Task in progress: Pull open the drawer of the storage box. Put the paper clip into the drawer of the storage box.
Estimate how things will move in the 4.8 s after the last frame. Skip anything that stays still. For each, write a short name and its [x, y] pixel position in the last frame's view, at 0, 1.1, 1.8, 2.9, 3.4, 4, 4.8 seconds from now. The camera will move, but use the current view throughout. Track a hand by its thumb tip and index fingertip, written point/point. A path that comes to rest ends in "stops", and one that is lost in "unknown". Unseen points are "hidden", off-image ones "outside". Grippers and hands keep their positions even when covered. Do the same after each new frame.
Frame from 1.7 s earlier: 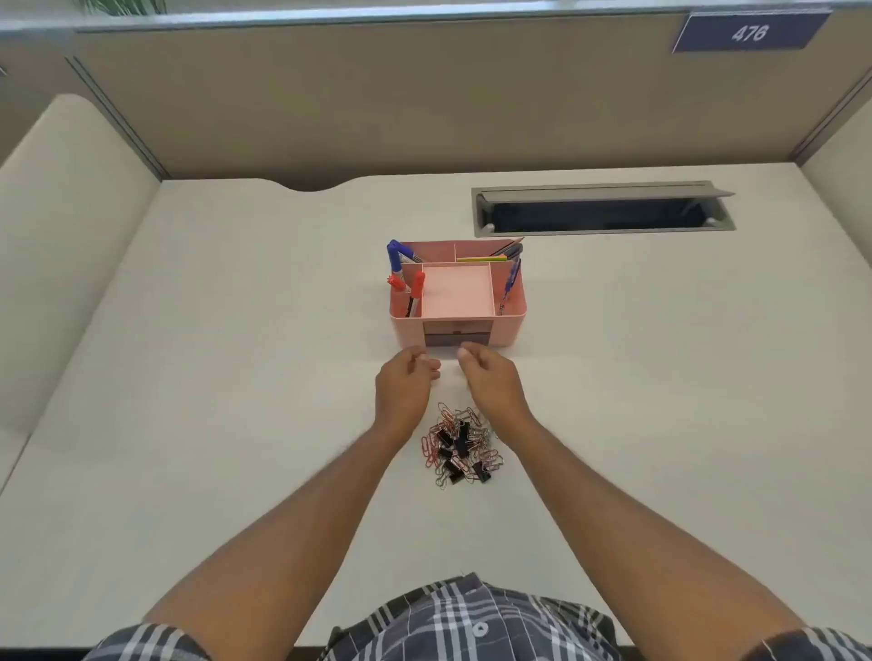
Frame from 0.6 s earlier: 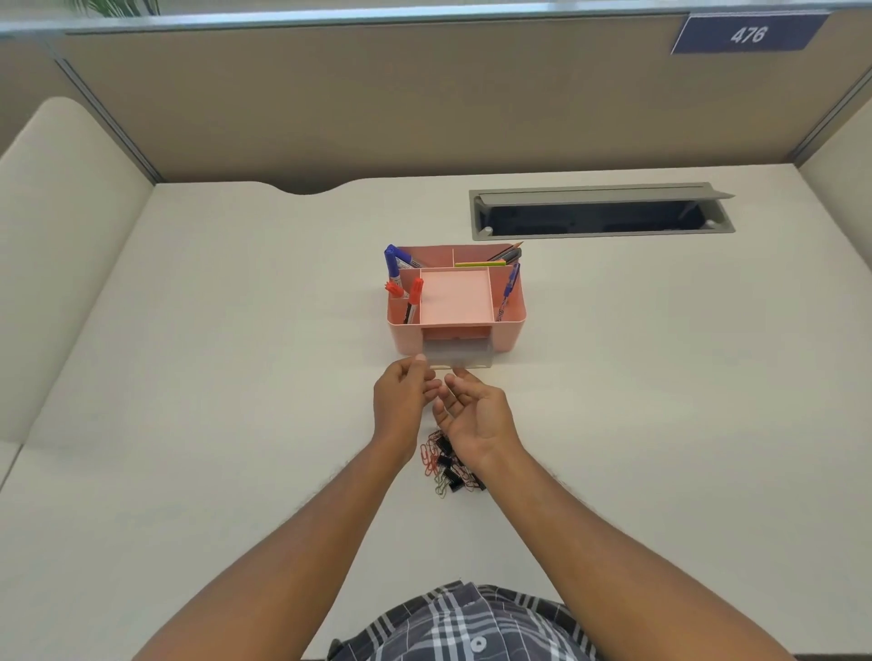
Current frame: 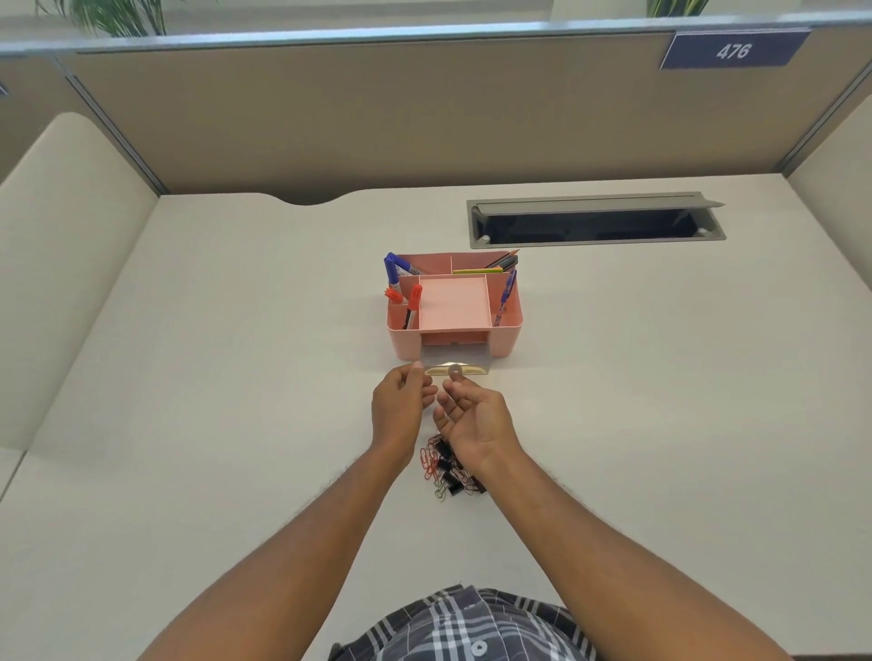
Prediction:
silver paper clip: hidden hidden hidden hidden [467, 419] [473, 383] hidden
left hand: [414, 366]/[426, 373] [429, 417]/[436, 418] [428, 415]/[433, 422] [428, 354]/[435, 356] [441, 405]/[448, 405] [441, 406]/[442, 411] [426, 425]/[436, 417]
right hand: [448, 385]/[445, 371] [490, 425]/[481, 417] [488, 427]/[487, 426] [485, 348]/[474, 349] [479, 424]/[472, 420] [488, 384]/[481, 384] [459, 417]/[457, 422]

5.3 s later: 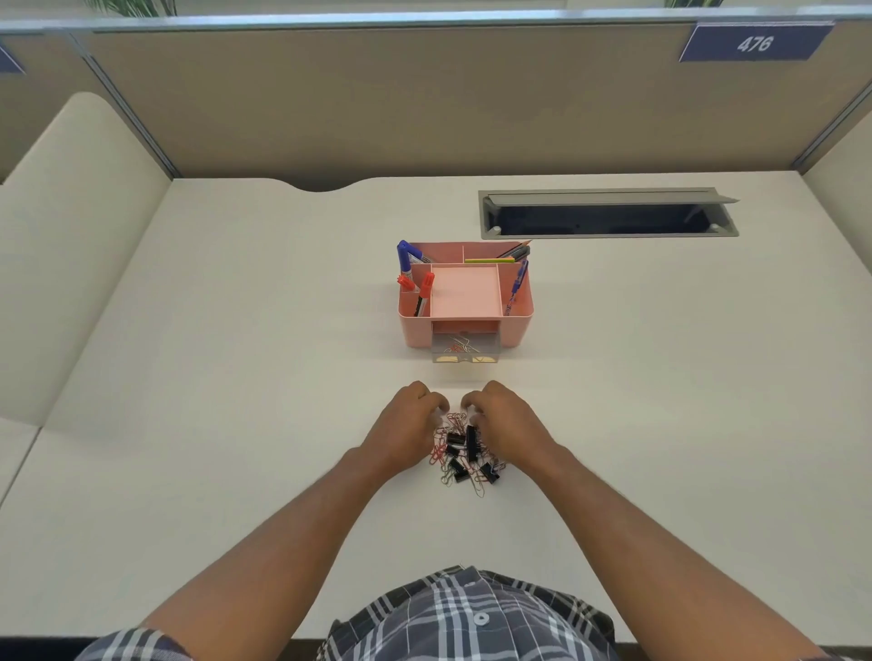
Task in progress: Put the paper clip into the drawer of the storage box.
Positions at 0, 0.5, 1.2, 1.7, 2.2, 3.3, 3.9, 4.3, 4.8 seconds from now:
black binder clip: [449, 433] [449, 433] [449, 433] [449, 433] [449, 433] [452, 422] [459, 401] [444, 397] [455, 395]
left hand: [436, 416]/[445, 407] [440, 416]/[448, 400] [426, 418]/[432, 411] [421, 418]/[430, 419] [430, 364]/[437, 363] [428, 416]/[433, 415] [454, 420]/[454, 389] [445, 405]/[444, 388] [445, 400]/[446, 378]
right hand: [478, 414]/[464, 408] [479, 418]/[460, 402] [477, 411]/[473, 414] [485, 420]/[476, 416] [493, 346]/[479, 345] [473, 409]/[467, 407] [482, 399]/[478, 404] [494, 403]/[486, 398] [503, 408]/[487, 405]

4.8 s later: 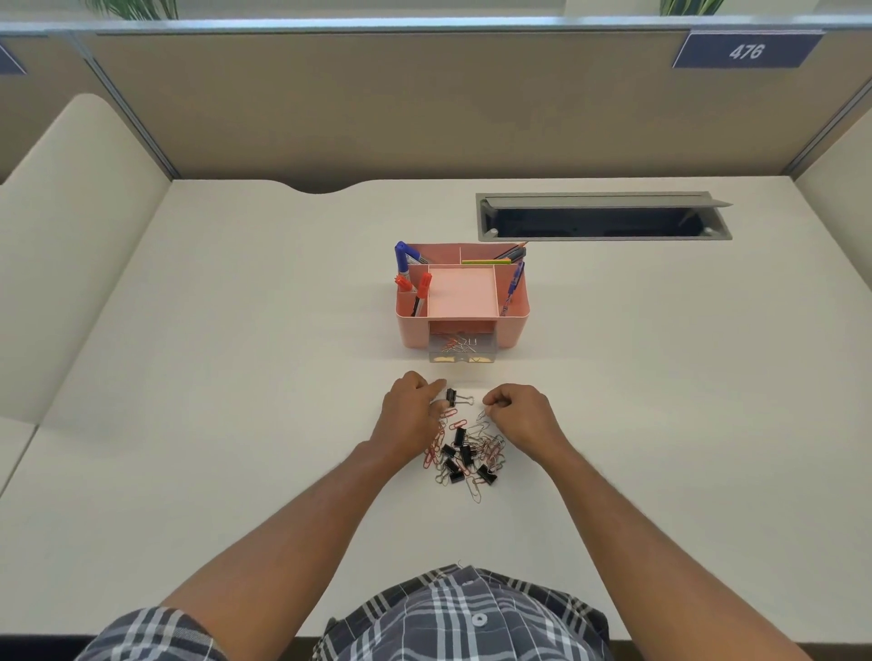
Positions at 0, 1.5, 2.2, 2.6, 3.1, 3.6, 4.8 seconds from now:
left hand: [442, 400]/[443, 378] [427, 419]/[437, 418] [443, 336]/[455, 328] [419, 434]/[430, 411] [432, 420]/[433, 421] [428, 411]/[430, 417] [439, 421]/[442, 414]
right hand: [499, 407]/[484, 405] [472, 422]/[469, 427] [478, 333]/[475, 340] [498, 411]/[487, 402] [482, 420]/[481, 425] [489, 408]/[483, 411] [473, 420]/[472, 424]

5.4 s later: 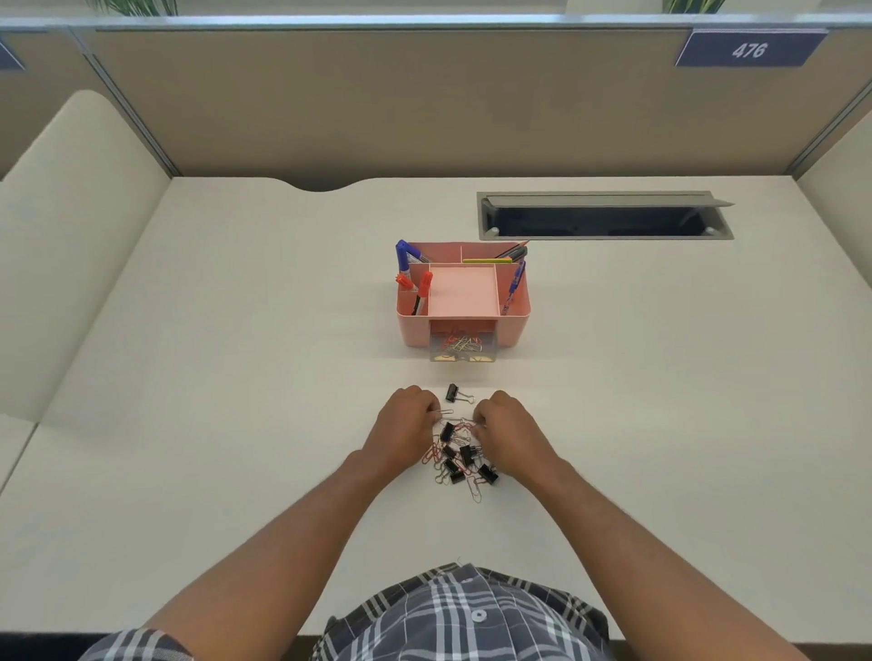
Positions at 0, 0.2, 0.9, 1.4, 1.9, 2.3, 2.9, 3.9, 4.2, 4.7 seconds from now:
black binder clip: [447, 432] [447, 432] [447, 432] [447, 432] [447, 432] [440, 430] [430, 427] hidden hidden [424, 437]
pale paper clip: [447, 412] [442, 407] [444, 365] hidden hidden hidden hidden hidden hidden hidden
red paper clip: [469, 421] [468, 422] [474, 374] hidden hidden hidden hidden hidden hidden hidden
left hand: [433, 410]/[436, 417] [432, 409]/[432, 416] [433, 370]/[440, 369] [441, 331]/[453, 330] [449, 438]/[446, 415] [441, 424]/[441, 427] [419, 438]/[438, 422] [442, 416]/[441, 419] [449, 380]/[448, 384] [436, 350]/[451, 345]
right hand: [474, 424]/[476, 419] [479, 419]/[477, 423] [481, 375]/[482, 384] [485, 325]/[477, 329] [468, 427]/[462, 420] [472, 429]/[467, 430] [469, 424]/[459, 419] [479, 422]/[478, 426] [477, 368]/[477, 375] [482, 334]/[472, 339]

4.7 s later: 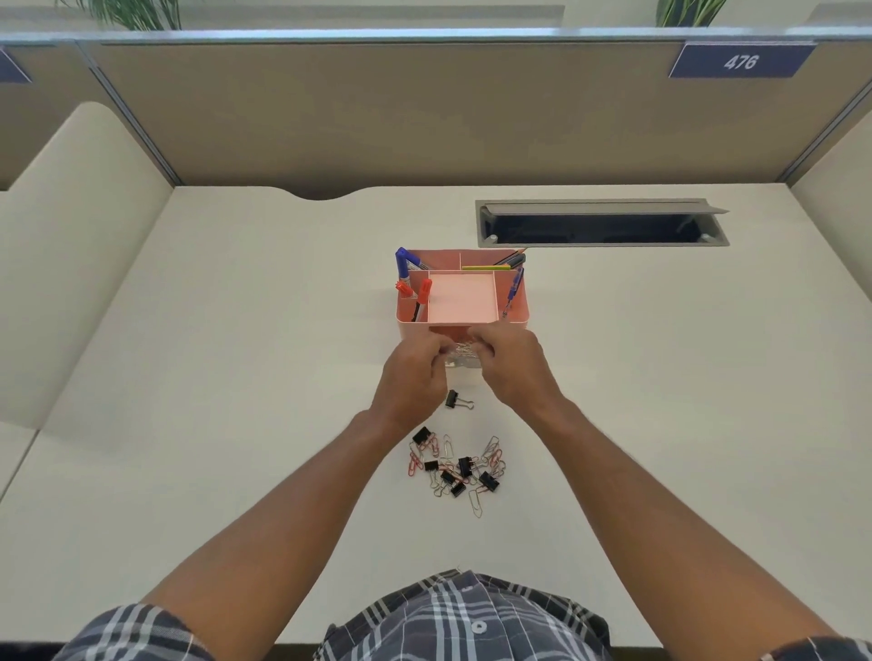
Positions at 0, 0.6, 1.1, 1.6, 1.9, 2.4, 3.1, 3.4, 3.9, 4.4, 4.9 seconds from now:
black binder clip: [422, 436] [422, 436] [422, 436] [422, 436] [422, 436] [422, 436] [422, 436] [422, 436] [436, 442] [446, 437] [446, 437]
small black binder clip: hidden hidden [460, 444] [460, 444] [460, 444] [460, 444] [460, 444] [460, 444] [460, 444] [479, 415] [480, 426]
left hand: [436, 357]/[451, 351] [432, 459]/[437, 432] [431, 437]/[439, 434] [455, 422]/[441, 419] [447, 424]/[444, 429] [443, 416]/[449, 421] [439, 345]/[451, 342] [405, 423]/[430, 396] [419, 437]/[430, 431] [421, 438]/[432, 438] [419, 428]/[428, 427]
right hand: [481, 341]/[472, 345] [493, 447]/[479, 431] [495, 423]/[489, 427] [489, 417]/[485, 419] [490, 420]/[485, 427] [489, 416]/[489, 423] [485, 335]/[473, 344] [489, 384]/[477, 376] [476, 438]/[470, 435] [495, 419]/[489, 424] [490, 415]/[485, 422]

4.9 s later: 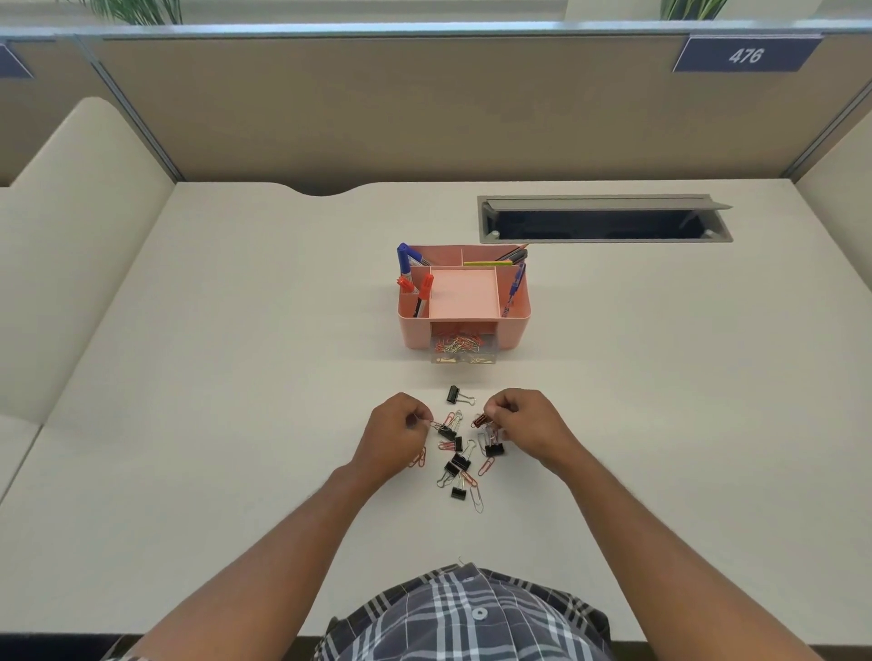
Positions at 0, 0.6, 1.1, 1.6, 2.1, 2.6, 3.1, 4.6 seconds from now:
small black binder clip: [481, 421] [470, 405] [464, 396] [462, 391] [466, 395] [462, 425] [467, 434] [467, 434]
red paper clip: [481, 418] [471, 404] [469, 393] [465, 389] [459, 377] [482, 381] [477, 338] hidden
left hand: [420, 423]/[430, 423] [463, 419]/[463, 398] [468, 413]/[468, 395] [463, 408]/[472, 391] [469, 410]/[481, 397] [449, 421]/[450, 427] [443, 413]/[447, 417] [434, 371]/[441, 370]
right hand: [491, 410]/[486, 417] [484, 396]/[477, 401] [484, 387]/[474, 393] [479, 388]/[471, 391] [474, 381]/[468, 383] [496, 385]/[489, 390] [494, 339]/[485, 347] [494, 360]/[483, 356]

